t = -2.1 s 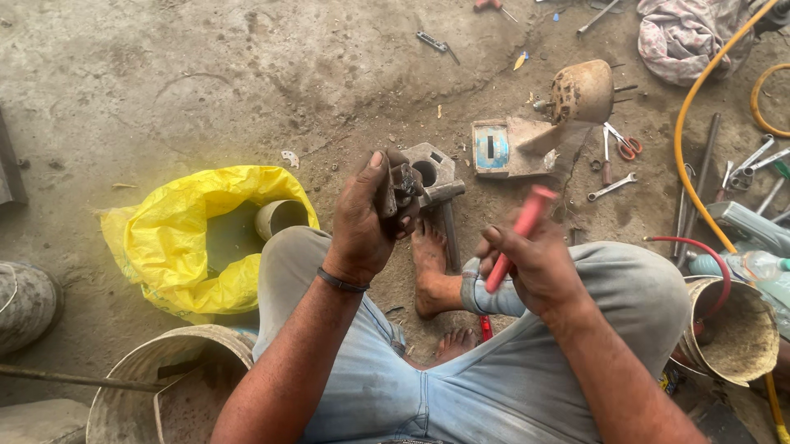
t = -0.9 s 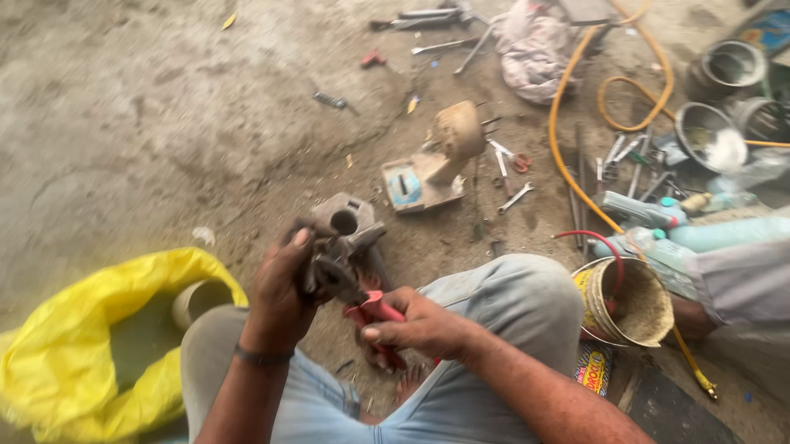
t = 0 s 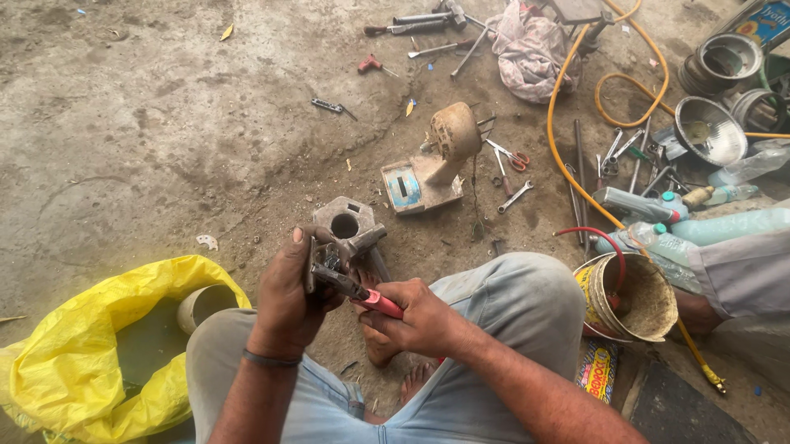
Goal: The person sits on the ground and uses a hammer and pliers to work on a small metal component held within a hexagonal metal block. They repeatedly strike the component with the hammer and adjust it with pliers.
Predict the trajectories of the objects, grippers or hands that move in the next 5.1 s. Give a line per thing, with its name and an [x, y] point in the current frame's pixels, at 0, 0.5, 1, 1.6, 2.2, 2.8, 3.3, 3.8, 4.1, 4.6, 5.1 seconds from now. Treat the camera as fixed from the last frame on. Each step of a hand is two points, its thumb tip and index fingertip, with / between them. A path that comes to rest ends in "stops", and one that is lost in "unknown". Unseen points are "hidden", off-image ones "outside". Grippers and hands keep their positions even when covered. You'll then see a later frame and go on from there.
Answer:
red-handled pliers: [358, 292] [382, 295] [370, 311] [366, 320] [370, 317] [377, 289] [386, 294] [374, 283] [363, 277] [356, 265] [371, 239]
small dark metal component: [323, 263] [300, 279] [305, 283] [317, 293] [320, 293] [336, 280] [345, 281] [315, 182] [350, 157] [344, 149] [358, 171]
left hand: [295, 233]/[327, 240] [298, 246]/[313, 261] [293, 244]/[316, 258] [318, 263]/[336, 277] [316, 257]/[328, 269] [336, 247]/[341, 264] [351, 258]/[341, 260] [310, 141]/[315, 164] [341, 129]/[349, 152] [333, 127]/[346, 148] [346, 139]/[355, 164]
right hand: [365, 321]/[374, 312] [395, 313]/[412, 298] [381, 335]/[377, 312] [380, 342]/[383, 328] [376, 322]/[389, 307] [390, 290]/[410, 271] [400, 310]/[409, 280] [385, 301]/[392, 291] [361, 278]/[366, 288] [356, 271]/[351, 283] [369, 261]/[368, 248]

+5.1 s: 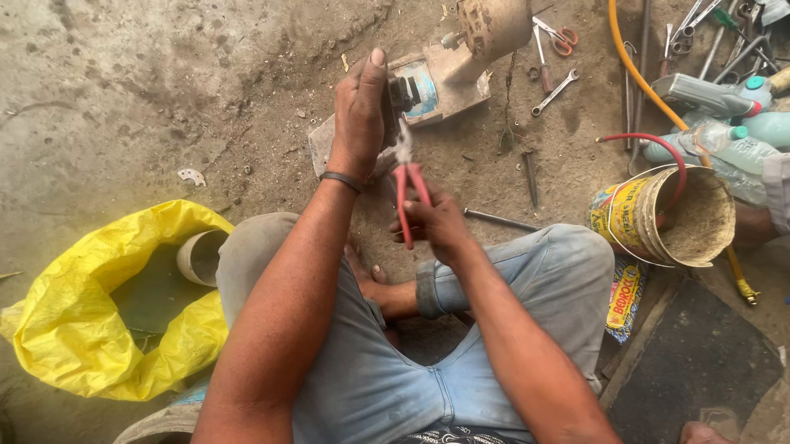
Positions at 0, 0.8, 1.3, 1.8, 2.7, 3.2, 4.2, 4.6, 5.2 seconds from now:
red-handled pliers: [407, 176] [451, 169] [461, 168] [475, 176] [501, 166] [497, 165] [440, 196] [424, 215] [415, 218]
small dark metal component: [397, 101] [405, 102] [406, 110] [408, 118] [409, 125] [405, 123] [394, 121] [398, 128] [410, 133]
left hand: [381, 56]/[390, 87] [398, 61]/[390, 86] [400, 66]/[394, 90] [404, 70]/[398, 90] [405, 78]/[394, 83] [401, 79]/[396, 97] [371, 67]/[400, 103] [375, 72]/[412, 106] [405, 85]/[422, 116]
right hand: [408, 205]/[404, 186] [445, 204]/[468, 167] [450, 209]/[475, 188] [467, 215]/[492, 182] [476, 206]/[502, 187] [468, 202]/[491, 194] [438, 231]/[443, 199] [428, 245]/[412, 221] [424, 248]/[400, 226]

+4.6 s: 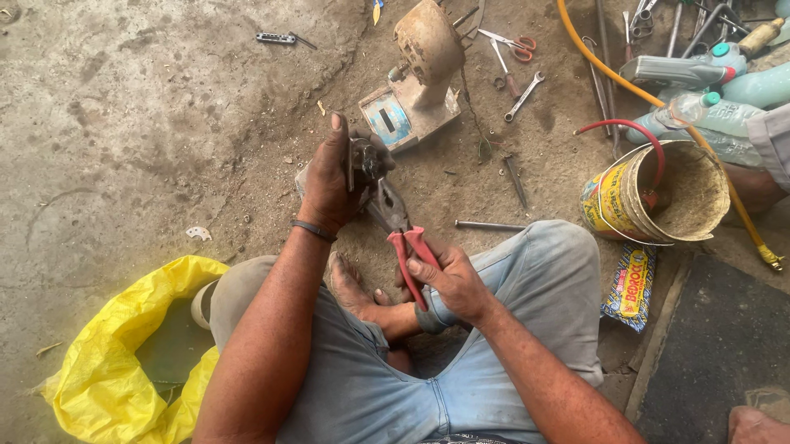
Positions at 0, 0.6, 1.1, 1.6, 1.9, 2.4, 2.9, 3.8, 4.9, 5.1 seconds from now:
red-handled pliers: [404, 236] [395, 239] [427, 249] [455, 213] [445, 227] [450, 211] [422, 232] [403, 214] [385, 235] [369, 261]
small dark metal component: [363, 162] [373, 164] [295, 140] [376, 170] [375, 167] [374, 172] [346, 160] [352, 173] [306, 191] hidden
left hand: [331, 117]/[373, 139] [358, 124]/[382, 147] [249, 100]/[288, 121] [365, 124]/[382, 156] [360, 122]/[379, 157] [354, 122]/[373, 158] [308, 115]/[343, 154] [334, 128]/[343, 171] [297, 167]/[299, 174] [339, 159]/[340, 168]
right hand: [411, 262]/[394, 243] [406, 266]/[383, 249] [424, 275]/[435, 273] [450, 239]/[468, 196] [452, 243]/[455, 199] [456, 240]/[465, 196] [434, 263]/[439, 223] [426, 238]/[426, 195] [406, 261]/[402, 230] [376, 274]/[371, 251]

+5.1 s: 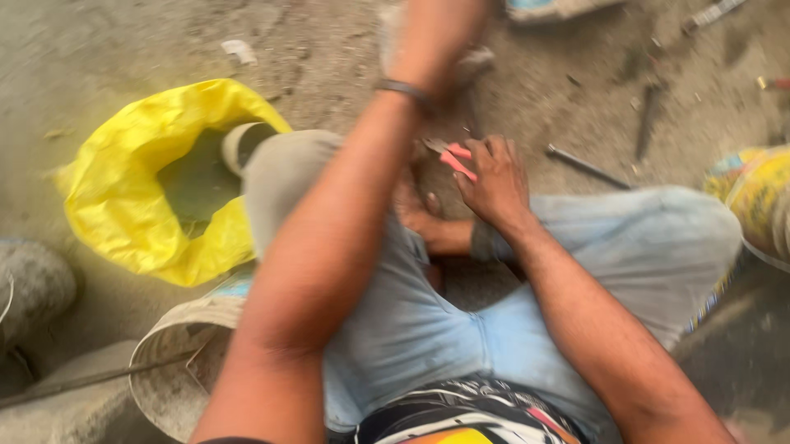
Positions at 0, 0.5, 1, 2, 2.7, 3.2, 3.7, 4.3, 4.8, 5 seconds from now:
red-handled pliers: [452, 155] hidden hidden [464, 186] [469, 178] [483, 144] [554, 115] [546, 111] [601, 122] [689, 149]
small dark metal component: hidden hidden hidden outside outside outside [533, 2] [557, 41] [547, 20] [549, 20]
left hand: outside/[479, 14] outside outside outside outside outside outside outside outside outside
right hand: [454, 174]/[460, 145] [362, 127]/[359, 107] [380, 89]/[366, 78] [461, 186]/[480, 168] [460, 185]/[482, 169] [480, 157]/[486, 132] [519, 157]/[505, 131] [511, 158]/[520, 110] [570, 146]/[580, 107] [625, 179]/[621, 136]

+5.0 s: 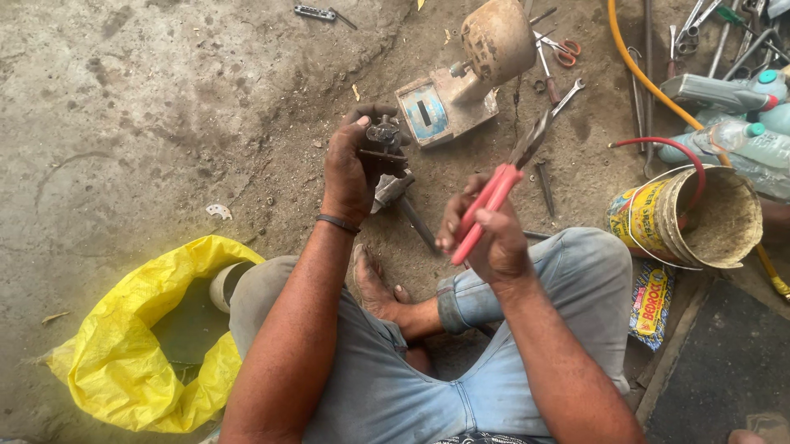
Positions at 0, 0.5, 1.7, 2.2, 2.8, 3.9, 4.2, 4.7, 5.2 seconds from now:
red-handled pliers: [501, 187] [434, 209] [425, 220] [442, 209] [412, 189] [346, 216] [342, 218] [339, 232] [334, 230]
small dark metal component: [384, 142] [410, 160] [401, 179] [426, 160] [432, 154] [350, 191] [346, 195] [341, 208] [337, 209]
steel hammer: [406, 207] [406, 207] [406, 207] [406, 207] [406, 207] [414, 189] [401, 184] [411, 197] [410, 190]
left hand: [361, 122]/[388, 109] [397, 139]/[414, 131] [391, 144]/[408, 164] [401, 139]/[413, 164] [398, 221]/[385, 202] [359, 219]/[331, 224] [352, 223]/[315, 228] [349, 235]/[323, 241] [343, 242]/[304, 235]
right hand: [475, 218]/[461, 192] [419, 234]/[411, 223] [419, 259]/[406, 237] [427, 225]/[423, 216] [418, 199]/[405, 204] [404, 218]/[412, 228] [399, 224]/[405, 235] [409, 227]/[417, 235] [405, 225]/[415, 232]

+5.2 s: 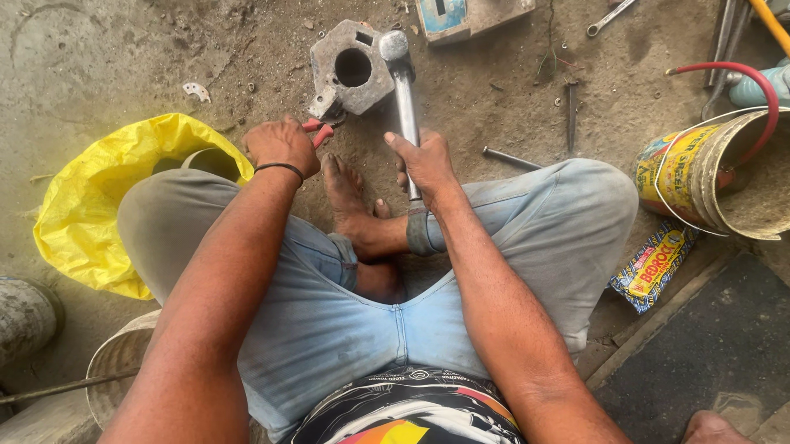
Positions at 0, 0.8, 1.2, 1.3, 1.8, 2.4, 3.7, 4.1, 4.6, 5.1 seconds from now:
red-handled pliers: [318, 130] [327, 130] [322, 129] [323, 129] [324, 130] [310, 131] [325, 134] [324, 132] [324, 139] [327, 146]
steel hammer: [402, 92] [365, 133] [363, 105] [374, 105] [347, 106] [329, 100] [368, 94] [341, 107] [354, 142] [397, 113]
left hand: [326, 145]/[285, 129] [311, 138]/[290, 133] [331, 136]/[288, 132] [330, 136]/[289, 131] [314, 148]/[290, 135] [307, 154]/[284, 147] [324, 155]/[301, 147] [321, 153]/[300, 148] [328, 147]/[308, 139] [308, 164]/[297, 149]
right hand: [387, 136]/[399, 146] [357, 170]/[371, 192] [357, 154]/[372, 173] [361, 151]/[374, 166] [357, 151]/[373, 157] [346, 143]/[362, 145] [363, 140]/[377, 155] [364, 147]/[377, 141] [377, 175]/[393, 170] [397, 154]/[413, 159]

